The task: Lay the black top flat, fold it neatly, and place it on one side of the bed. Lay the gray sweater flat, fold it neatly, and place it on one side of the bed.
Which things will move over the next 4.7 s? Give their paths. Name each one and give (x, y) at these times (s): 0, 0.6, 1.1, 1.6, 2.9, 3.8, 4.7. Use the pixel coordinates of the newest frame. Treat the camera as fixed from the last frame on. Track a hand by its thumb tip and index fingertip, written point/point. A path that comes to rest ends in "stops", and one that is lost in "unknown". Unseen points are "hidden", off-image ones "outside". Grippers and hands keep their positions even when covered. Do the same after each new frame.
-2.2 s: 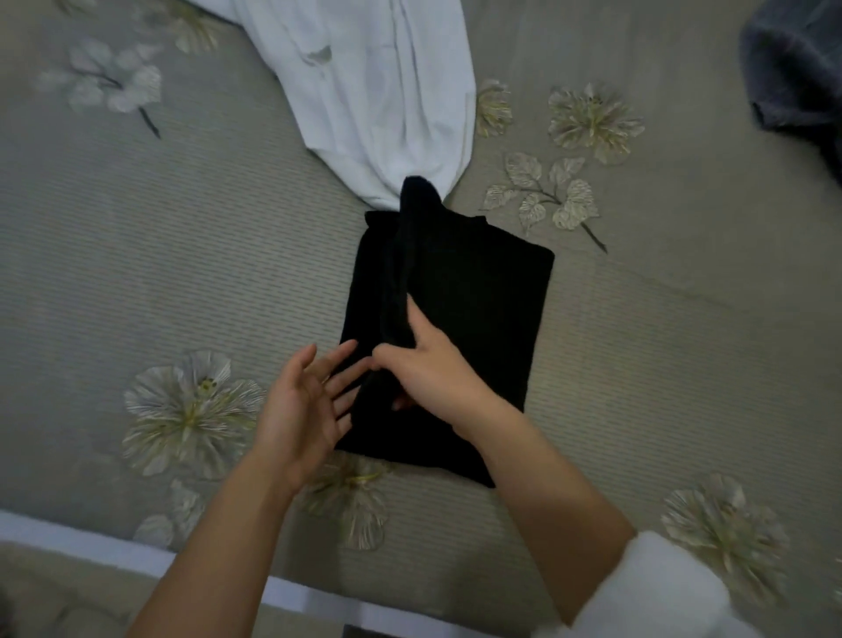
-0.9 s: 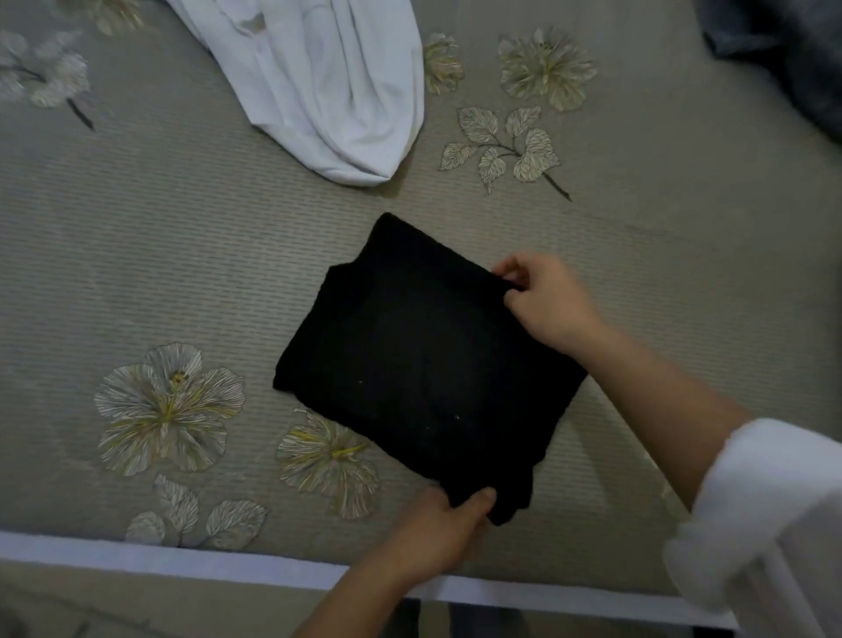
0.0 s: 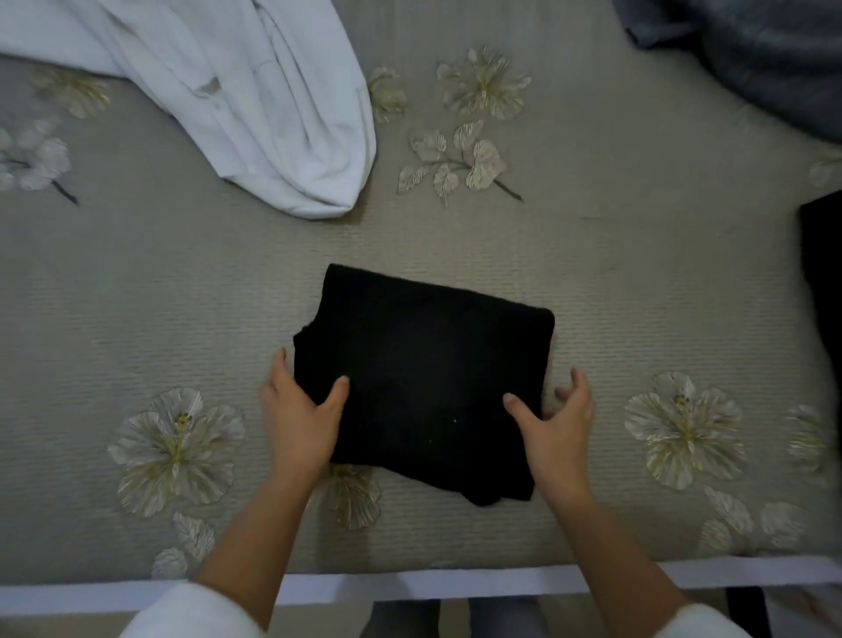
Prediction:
black top: (426, 379) (527, 429) outside outside outside stops
gray knit sweater: (750, 53) (750, 53) (750, 53) (750, 53) (750, 53) (780, 1) (627, 200)
left hand: (346, 375)/(281, 347) (430, 411)/(427, 391) outside outside (742, 299)/(720, 251) (637, 200)/(607, 173) (573, 232)/(533, 196)
right hand: (508, 392)/(572, 363) (628, 437)/(636, 409) outside outside outside (798, 100)/(808, 83) (611, 369)/(600, 359)

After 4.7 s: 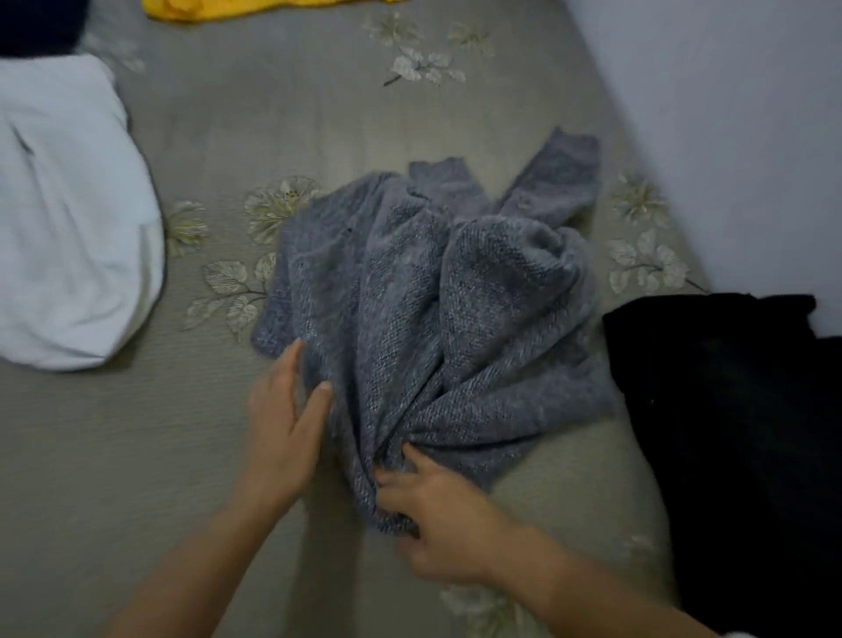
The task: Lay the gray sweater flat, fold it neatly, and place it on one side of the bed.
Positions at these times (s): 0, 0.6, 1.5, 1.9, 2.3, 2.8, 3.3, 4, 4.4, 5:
gray knit sweater: (428, 322) (347, 536) hidden hidden hidden hidden (310, 390) hidden (250, 419) (295, 501)
left hand: (331, 378)/(298, 336) (363, 571)/(347, 567) unknown
right hand: (401, 535)/(386, 524) outside/(569, 615) unknown

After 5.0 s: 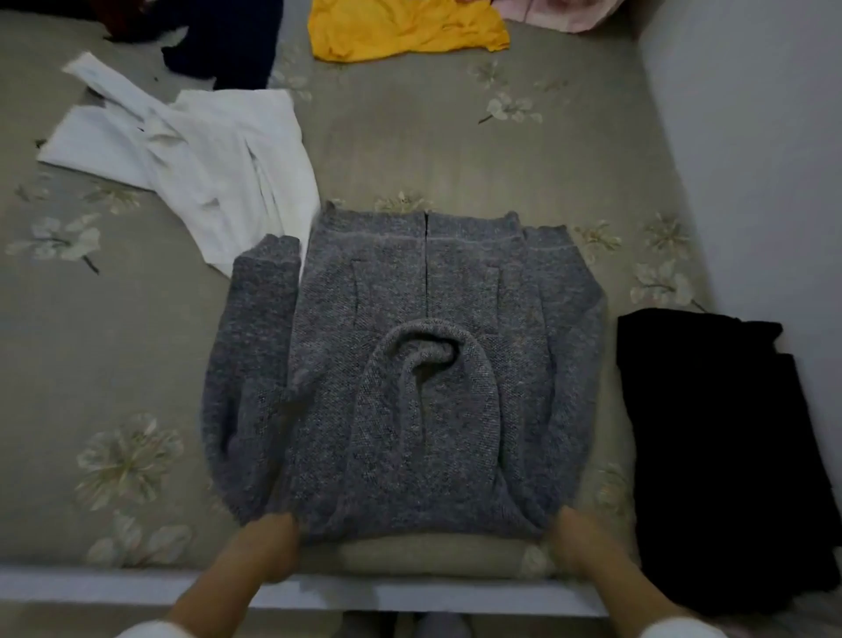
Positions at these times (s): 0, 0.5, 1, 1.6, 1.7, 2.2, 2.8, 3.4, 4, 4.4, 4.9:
gray knit sweater: (418, 375) (420, 374) (421, 362) (434, 357) (430, 357) (433, 357) (426, 359) (412, 361) (408, 370) (409, 368) (421, 340)
left hand: (300, 537)/(299, 536) (364, 501)/(352, 470) (506, 409)/(499, 369) (509, 404)/(488, 368) (509, 403)/(488, 369) (511, 402)/(488, 371) (468, 395)/(476, 383) (467, 393)/(470, 396) (524, 499)/(519, 505) (471, 343)/(477, 350) (447, 253)/(442, 265)
right hand: (553, 533)/(552, 542) (477, 466)/(491, 481) (588, 348)/(597, 351) (525, 321)/(551, 323) (534, 313)/(544, 322) (685, 310)/(690, 308) (500, 352)/(495, 326) (501, 496)/(523, 508) (562, 391)/(574, 398) (533, 344)/(542, 327) (476, 335)/(497, 297)

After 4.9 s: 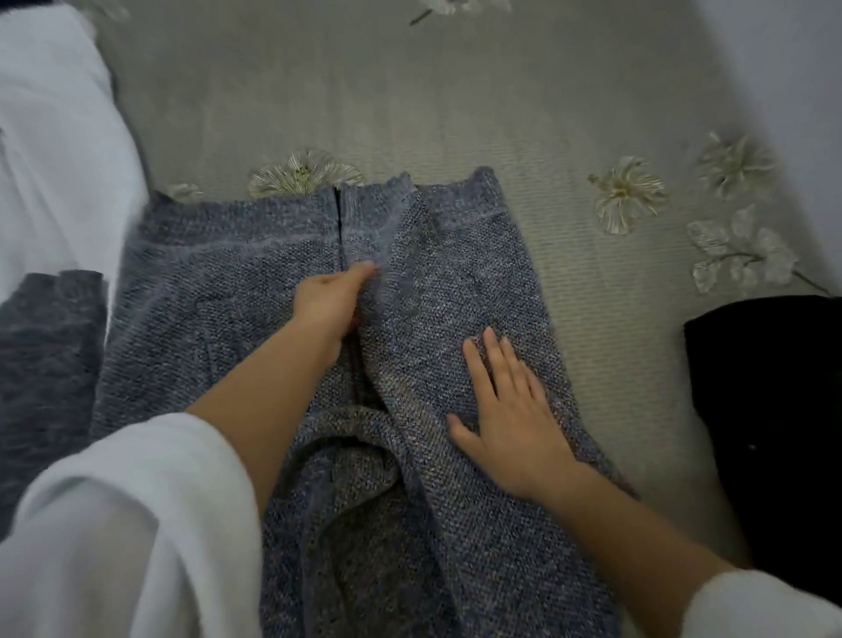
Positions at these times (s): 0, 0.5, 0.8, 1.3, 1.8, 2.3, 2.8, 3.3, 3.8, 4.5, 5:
gray knit sweater: (342, 441) (339, 440) (313, 455) (322, 479) (225, 554) outside (276, 535) (309, 501) (306, 524) (331, 561) (345, 559)
left hand: (374, 261)/(369, 283) (287, 289)/(271, 270) (194, 335)/(197, 307) outside outside outside outside outside outside/(211, 604) outside outside
right hand: (446, 407)/(476, 331) (441, 404)/(468, 332) (309, 423)/(322, 349) (217, 514)/(226, 425) (209, 549)/(226, 447) (239, 466)/(247, 448) (225, 441)/(256, 435) (424, 338)/(446, 341) (358, 473)/(383, 380) outside outside

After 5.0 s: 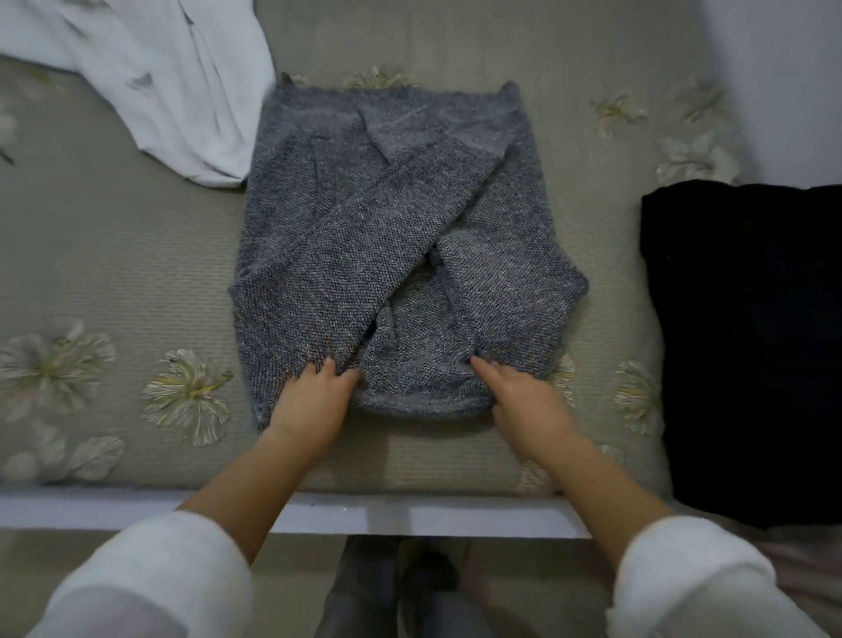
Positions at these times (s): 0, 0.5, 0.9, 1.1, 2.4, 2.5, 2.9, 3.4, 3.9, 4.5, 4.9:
gray knit sweater: (399, 257) (410, 408) (403, 366) (400, 340) (391, 282) (391, 282) (391, 282) (391, 292) (391, 274) (722, 259) outside
left hand: (326, 390)/(352, 364) (299, 584)/(309, 576) (288, 374)/(286, 371) (300, 270)/(302, 255) (354, 253)/(346, 218) (357, 268)/(347, 235) (364, 265)/(352, 234) (273, 296)/(204, 281) (279, 255)/(276, 260) (591, 156)/(600, 144) outside
right hand: (498, 397)/(471, 343) (573, 589)/(529, 520) (550, 347)/(549, 312) (521, 256)/(542, 245) (438, 231)/(458, 199) (436, 249)/(454, 220) (434, 255)/(448, 230) (504, 279)/(537, 281) (499, 280)/(515, 277) outside outside

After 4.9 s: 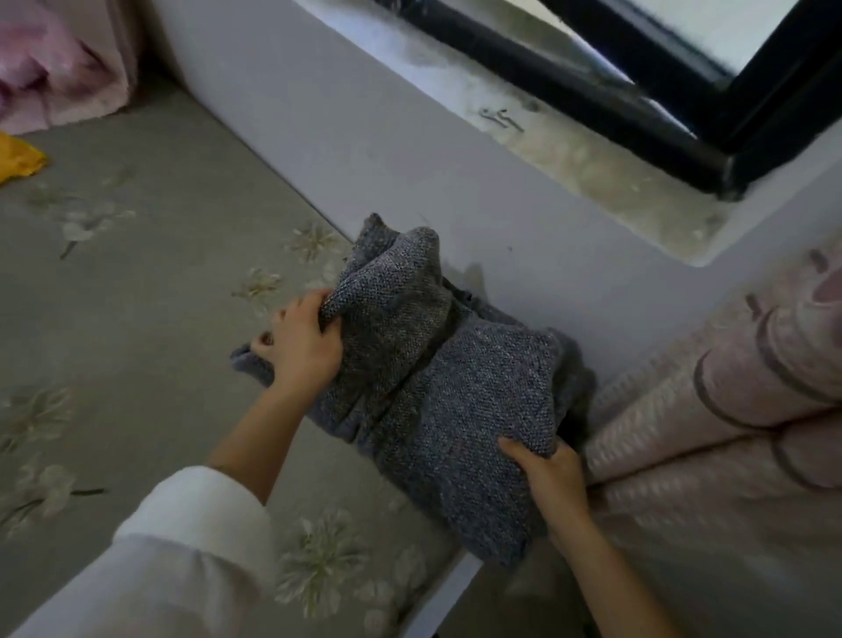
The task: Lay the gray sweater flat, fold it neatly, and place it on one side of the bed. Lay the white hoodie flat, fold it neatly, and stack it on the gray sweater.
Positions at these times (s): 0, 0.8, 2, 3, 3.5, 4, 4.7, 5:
left hand: (329, 308)/(335, 291) (431, 378)/(408, 348) outside/(111, 637) outside outside outside outside unknown
right hand: (500, 439)/(508, 426) (470, 397)/(490, 369) (204, 631)/(228, 579) outside outside outside unknown

